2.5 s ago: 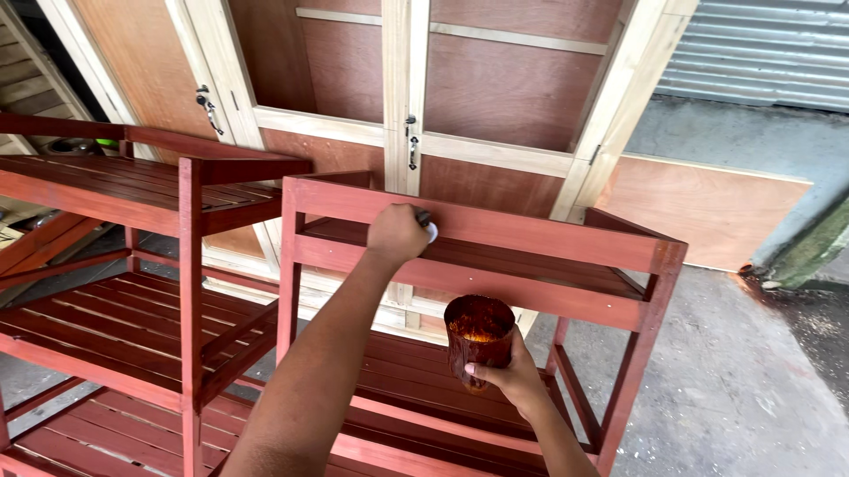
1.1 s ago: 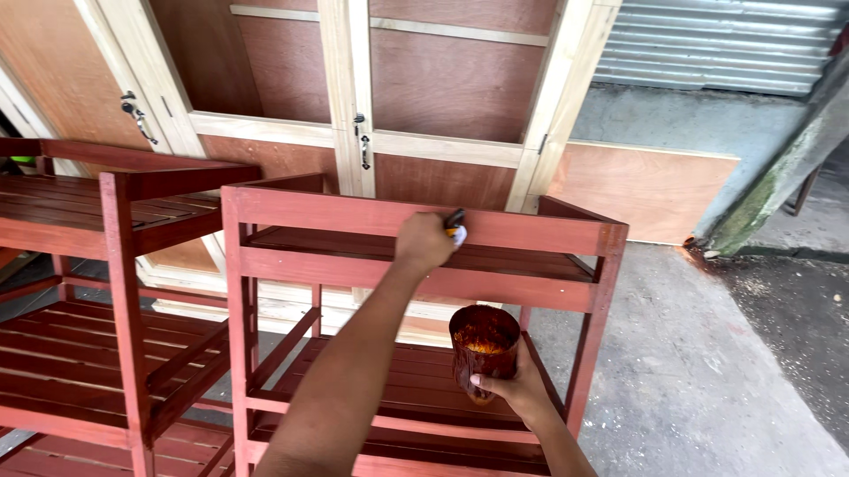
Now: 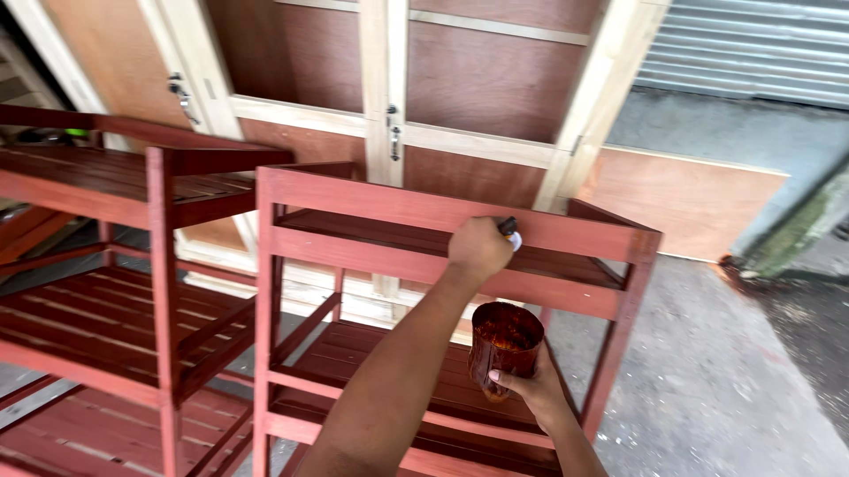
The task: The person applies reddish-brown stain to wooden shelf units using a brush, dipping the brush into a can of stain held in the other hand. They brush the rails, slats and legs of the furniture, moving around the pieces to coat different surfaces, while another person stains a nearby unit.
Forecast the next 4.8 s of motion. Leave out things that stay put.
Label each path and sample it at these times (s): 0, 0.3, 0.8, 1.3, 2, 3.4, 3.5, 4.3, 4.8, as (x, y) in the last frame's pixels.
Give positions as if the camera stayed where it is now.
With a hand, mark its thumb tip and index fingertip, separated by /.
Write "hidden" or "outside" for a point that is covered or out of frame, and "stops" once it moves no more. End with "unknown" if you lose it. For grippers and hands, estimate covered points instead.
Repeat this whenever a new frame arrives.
cloth-wrapped paintbrush with black handle: (509, 235) (383, 219) (324, 238) (323, 228) (326, 200) (312, 222) (321, 225) (316, 219) (370, 208)
open can of reddish-brown stain: (504, 347) (440, 331) (418, 322) (425, 313) (412, 314) (404, 324) (405, 323) (420, 327) (428, 333)
left hand: (512, 236)/(504, 234) (384, 219)/(383, 218) (347, 247)/(339, 234) (339, 232)/(337, 227) (329, 203)/(325, 200) (344, 216)/(344, 213) (338, 227)/(343, 219) (336, 219)/(338, 213) (377, 215)/(365, 202)
right hand: (491, 374)/(514, 328) (427, 358)/(454, 313) (401, 347)/(433, 306) (413, 341)/(438, 297) (402, 340)/(422, 295) (394, 349)/(417, 305) (395, 347)/(416, 305) (408, 355)/(434, 308) (417, 360)/(441, 316)

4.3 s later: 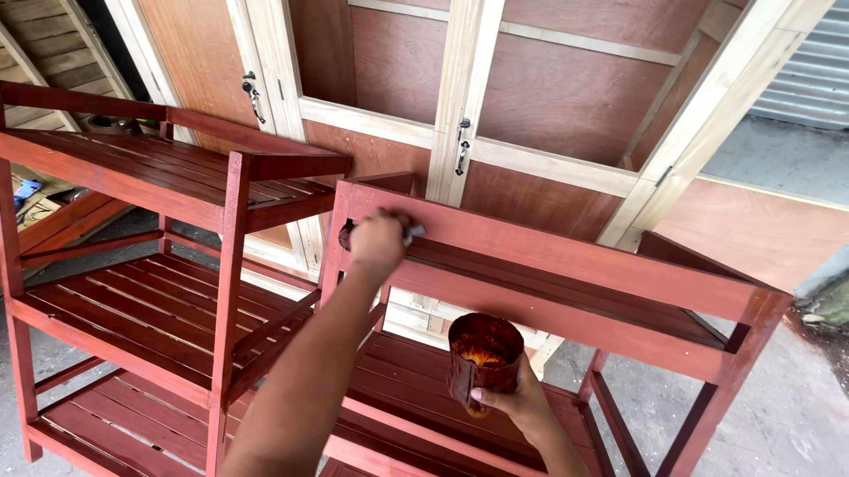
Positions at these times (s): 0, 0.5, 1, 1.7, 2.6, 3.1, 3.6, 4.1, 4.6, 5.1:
cloth-wrapped paintbrush with black handle: (381, 233) (440, 228) (630, 292) (625, 433) (601, 399) (622, 312) (411, 249) (448, 254) (327, 234) (439, 272)
open can of reddish-brown stain: (484, 360) (492, 367) (546, 397) (612, 446) (607, 448) (676, 439) (592, 387) (557, 383) (547, 383) (558, 372)
left hand: (402, 235)/(403, 229) (447, 236)/(435, 221) (646, 305)/(636, 285) (613, 439)/(629, 429) (622, 420)/(610, 396) (643, 327)/(633, 308) (421, 256)/(411, 252) (459, 278)/(458, 255) (337, 244)/(331, 242) (428, 280)/(433, 271)
right hand: (473, 392)/(497, 340) (481, 397)/(504, 349) (526, 426)/(556, 368) (577, 456)/(616, 407) (582, 468)/(616, 420) (653, 462)/(683, 427) (570, 416)/(600, 374) (533, 412)/(570, 369) (521, 408)/(560, 373) (537, 398)/(573, 358)

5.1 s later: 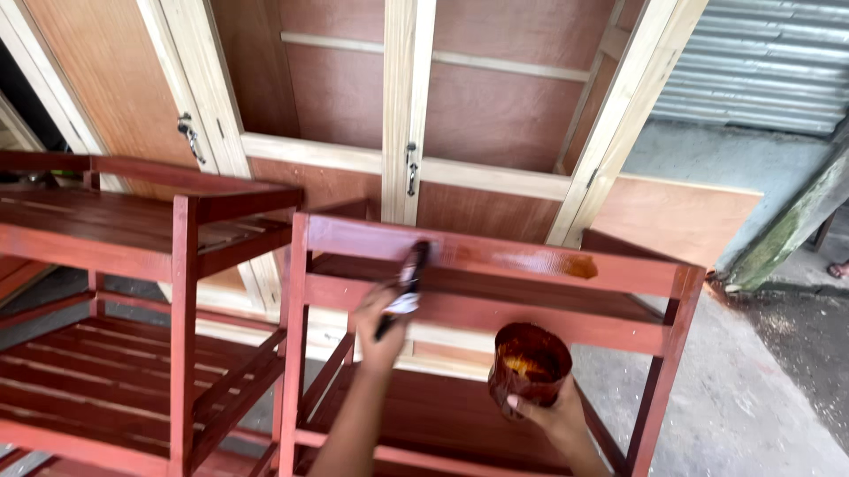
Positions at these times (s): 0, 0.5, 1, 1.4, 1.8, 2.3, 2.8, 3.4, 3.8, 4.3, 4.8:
cloth-wrapped paintbrush with black handle: (405, 290) (372, 253) (582, 285) (688, 302) (517, 275) (407, 274) (679, 329) (618, 317) (595, 304) (399, 280) (266, 263)
open can of reddish-brown stain: (528, 368) (556, 373) (620, 396) (685, 430) (676, 420) (672, 423) (691, 430) (707, 439) (696, 431) (569, 391) (520, 387)
left hand: (395, 299)/(399, 289) (383, 266)/(380, 251) (588, 311)/(593, 287) (688, 323)/(691, 306) (521, 280)/(513, 283) (416, 280)/(418, 275) (674, 346)/(679, 327) (622, 330)/(628, 320) (593, 312)/(588, 312) (401, 285)/(391, 292) (280, 266)/(271, 267)
right hand: (512, 398)/(539, 353) (542, 402)/(565, 357) (606, 423)/(630, 383) (665, 456)/(691, 421) (660, 448)/(683, 409) (659, 450)/(682, 412) (674, 458)/(701, 418) (689, 468)/(715, 431) (674, 457)/(702, 421) (552, 423)/(575, 381) (502, 418)/(533, 375)

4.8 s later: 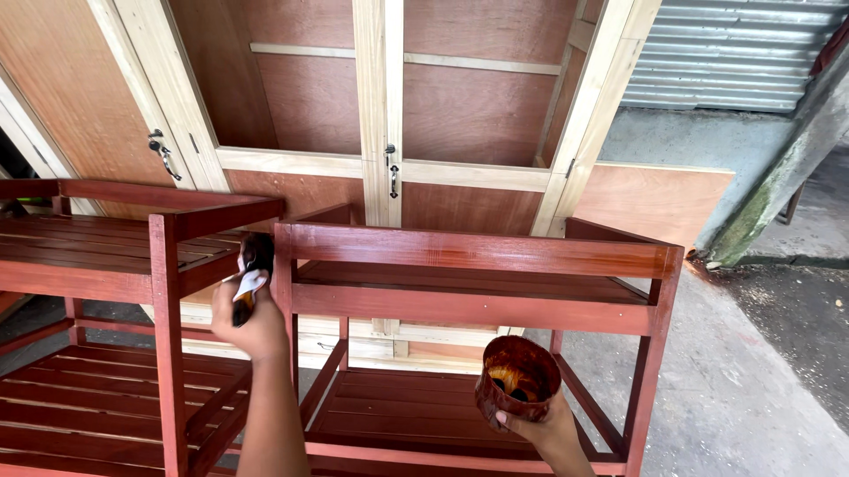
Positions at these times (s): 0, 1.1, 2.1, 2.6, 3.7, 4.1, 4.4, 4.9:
cloth-wrapped paintbrush with black handle: (251, 277) (684, 279) (254, 258) (465, 281) (652, 392) (664, 409) (712, 470) outside
open can of reddish-brown stain: (516, 380) (691, 426) (555, 383) (603, 405) (699, 449) (684, 462) outside (673, 475)
left hand: (265, 279)/(256, 281) (691, 301)/(691, 282) (264, 262)/(256, 269) (473, 298)/(468, 275) (652, 408)/(658, 392) (684, 431)/(666, 418) (703, 476)/(714, 461) outside
right hand: (501, 413)/(528, 367) (672, 454)/(703, 419) (542, 413)/(567, 373) (587, 435)/(612, 395) outside/(708, 438) outside/(690, 445) outside/(670, 441) outside/(661, 446)

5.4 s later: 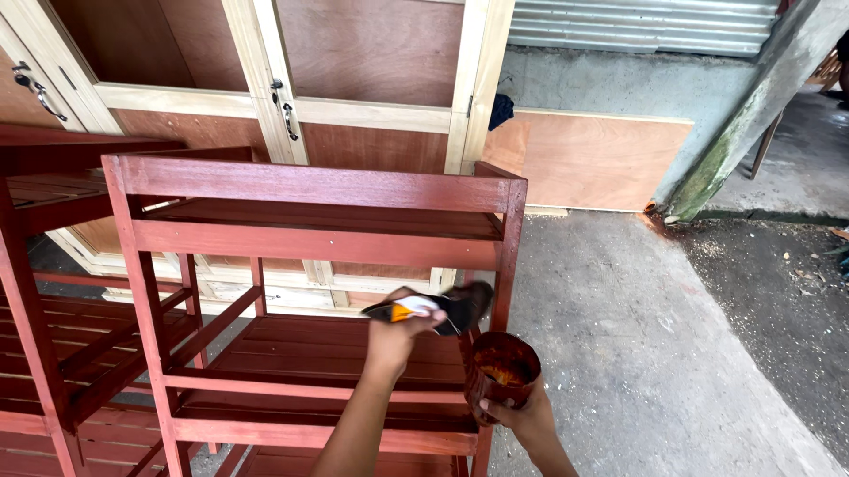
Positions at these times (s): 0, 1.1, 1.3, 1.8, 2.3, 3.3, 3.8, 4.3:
cloth-wrapped paintbrush with black handle: (428, 309) (310, 296) (300, 285) (152, 268) (179, 259) (467, 279) (435, 284) (362, 288)
open can of reddish-brown stain: (501, 374) (419, 350) (422, 346) (380, 336) (372, 336) (514, 376) (544, 374) (527, 367)
left hand: (443, 316)/(429, 310) (309, 310)/(311, 294) (299, 291)/(301, 286) (166, 271)/(159, 268) (188, 268)/(181, 258) (470, 292)/(470, 276) (438, 292)/(437, 288) (366, 293)/(364, 286)
right hand: (485, 404)/(514, 364) (399, 377)/(432, 336) (400, 373)/(432, 335) (358, 361)/(395, 321) (351, 364)/(387, 319) (491, 401)/(527, 367) (522, 400)/(556, 366) (508, 397)/(537, 360)

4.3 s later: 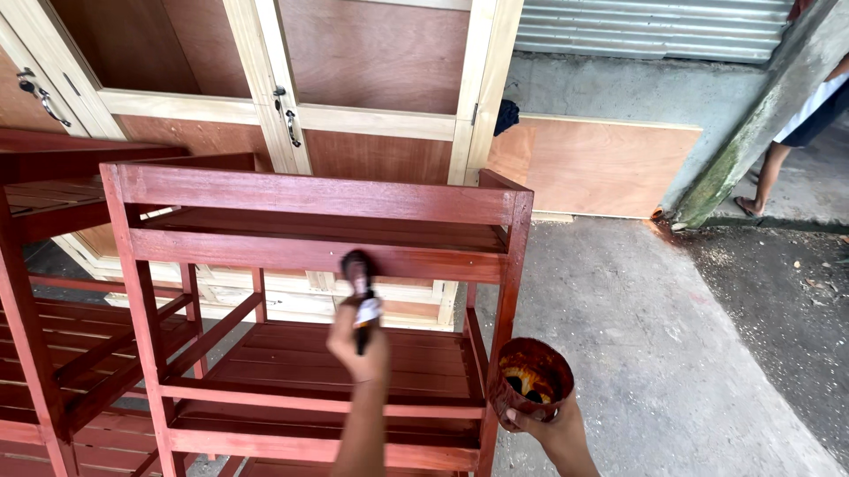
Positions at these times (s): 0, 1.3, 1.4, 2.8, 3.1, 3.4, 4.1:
cloth-wrapped paintbrush with black handle: (362, 299) (452, 299) (408, 304) (272, 289) (412, 305) (357, 294) (128, 292)
open can of reddish-brown stain: (531, 382) (567, 377) (570, 380) (560, 377) (529, 359) (477, 353) (385, 354)
left hand: (366, 305)/(365, 298) (455, 305)/(449, 304) (412, 306)/(402, 309) (287, 287)/(281, 287) (408, 314)/(402, 296) (365, 303)/(362, 297) (140, 291)/(126, 298)
right hand: (512, 412)/(542, 374) (545, 407)/(578, 368) (549, 410)/(583, 372) (537, 401)/(569, 363) (504, 388)/(539, 349) (453, 378)/(489, 343) (361, 383)/(401, 340)

